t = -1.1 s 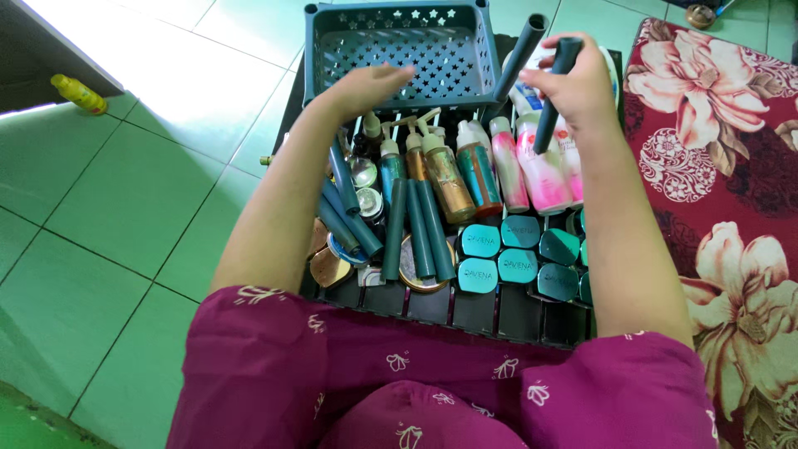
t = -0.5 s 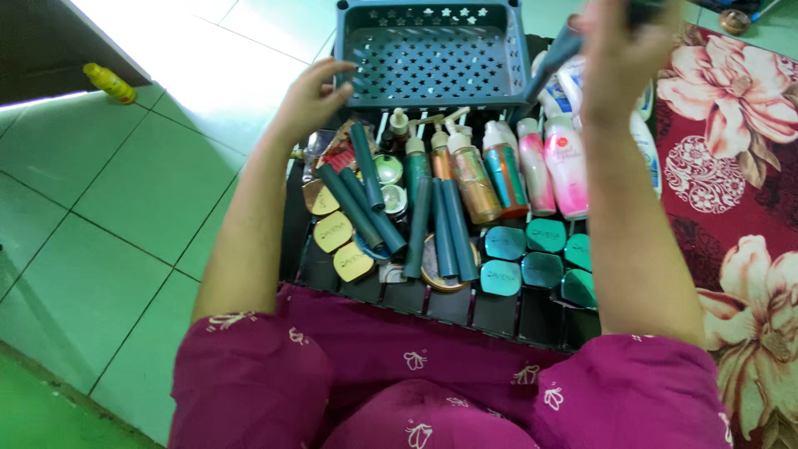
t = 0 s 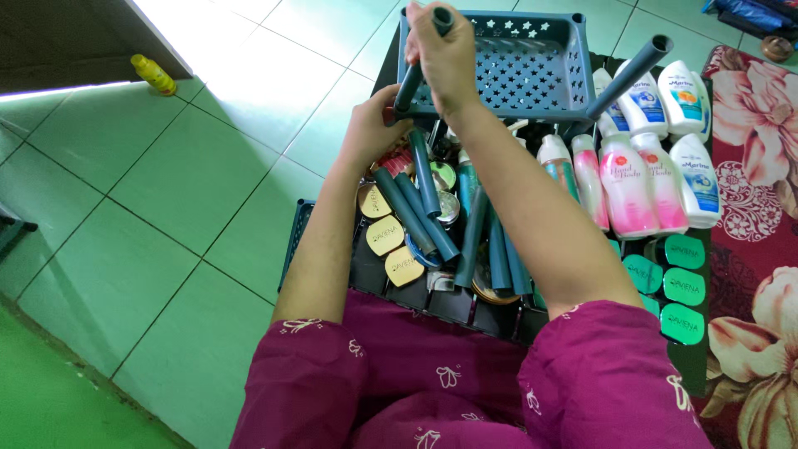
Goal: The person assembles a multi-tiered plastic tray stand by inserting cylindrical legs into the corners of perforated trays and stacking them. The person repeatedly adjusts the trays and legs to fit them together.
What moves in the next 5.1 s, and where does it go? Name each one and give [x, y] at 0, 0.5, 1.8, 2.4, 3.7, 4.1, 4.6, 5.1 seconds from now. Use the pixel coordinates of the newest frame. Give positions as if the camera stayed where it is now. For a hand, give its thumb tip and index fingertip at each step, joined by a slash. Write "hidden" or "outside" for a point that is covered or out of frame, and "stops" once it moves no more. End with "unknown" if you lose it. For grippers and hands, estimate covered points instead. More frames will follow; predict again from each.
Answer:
left hand: [411, 125]/[407, 87] [412, 129]/[412, 91] [416, 133]/[410, 119] [417, 131]/[410, 118] [417, 128]/[406, 120] [413, 131]/[408, 117] [414, 96]/[400, 42] [418, 84]/[408, 57]
right hand: [414, 8]/[417, 39] [387, 24]/[400, 49] [397, 41]/[416, 53] [394, 26]/[400, 45] [395, 19]/[405, 46] [382, 29]/[395, 36] [582, 128]/[625, 105] [600, 93]/[628, 78]

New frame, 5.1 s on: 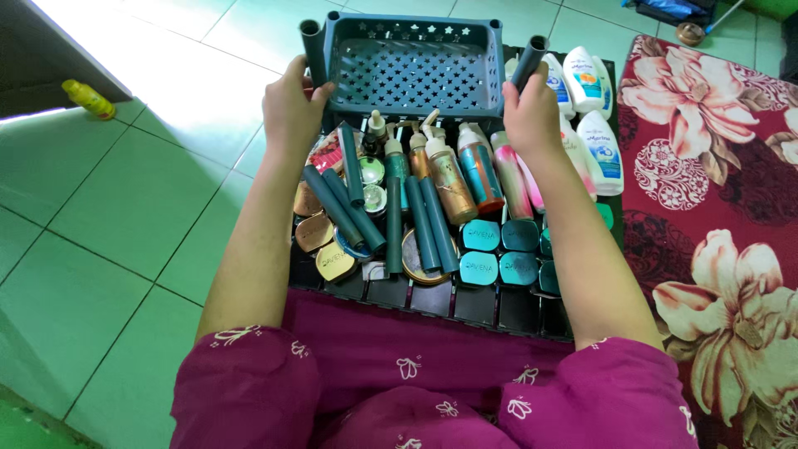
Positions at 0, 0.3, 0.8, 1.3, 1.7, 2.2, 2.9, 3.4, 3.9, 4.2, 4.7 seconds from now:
blue perforated plastic tray: [414, 67] [414, 70] [416, 72] [421, 73] outside outside outside outside [419, 13] [406, 33] [405, 64]
blue cylindrical plastic leg: [317, 62] [317, 61] [322, 71] [326, 73] [310, 34] [479, 33] outside outside outside outside outside
left hand: [331, 88]/[318, 62] [331, 90]/[318, 69] [322, 90]/[327, 91] [338, 83]/[342, 88] [326, 43]/[334, 53] [415, 52]/[415, 67] [310, 53]/[345, 64] [346, 28]/[349, 26] [340, 89]/[342, 110] [318, 88]/[307, 78] [325, 119]/[318, 110]
right hand: [508, 85]/[532, 70] [507, 90]/[527, 76] [496, 134]/[522, 138] [464, 143]/[484, 146] [444, 140]/[455, 140] [433, 60]/[462, 36] [612, 38]/[592, 6] outside/[598, 2] [508, 37]/[500, 39] [492, 56]/[484, 58] [483, 82]/[476, 85]

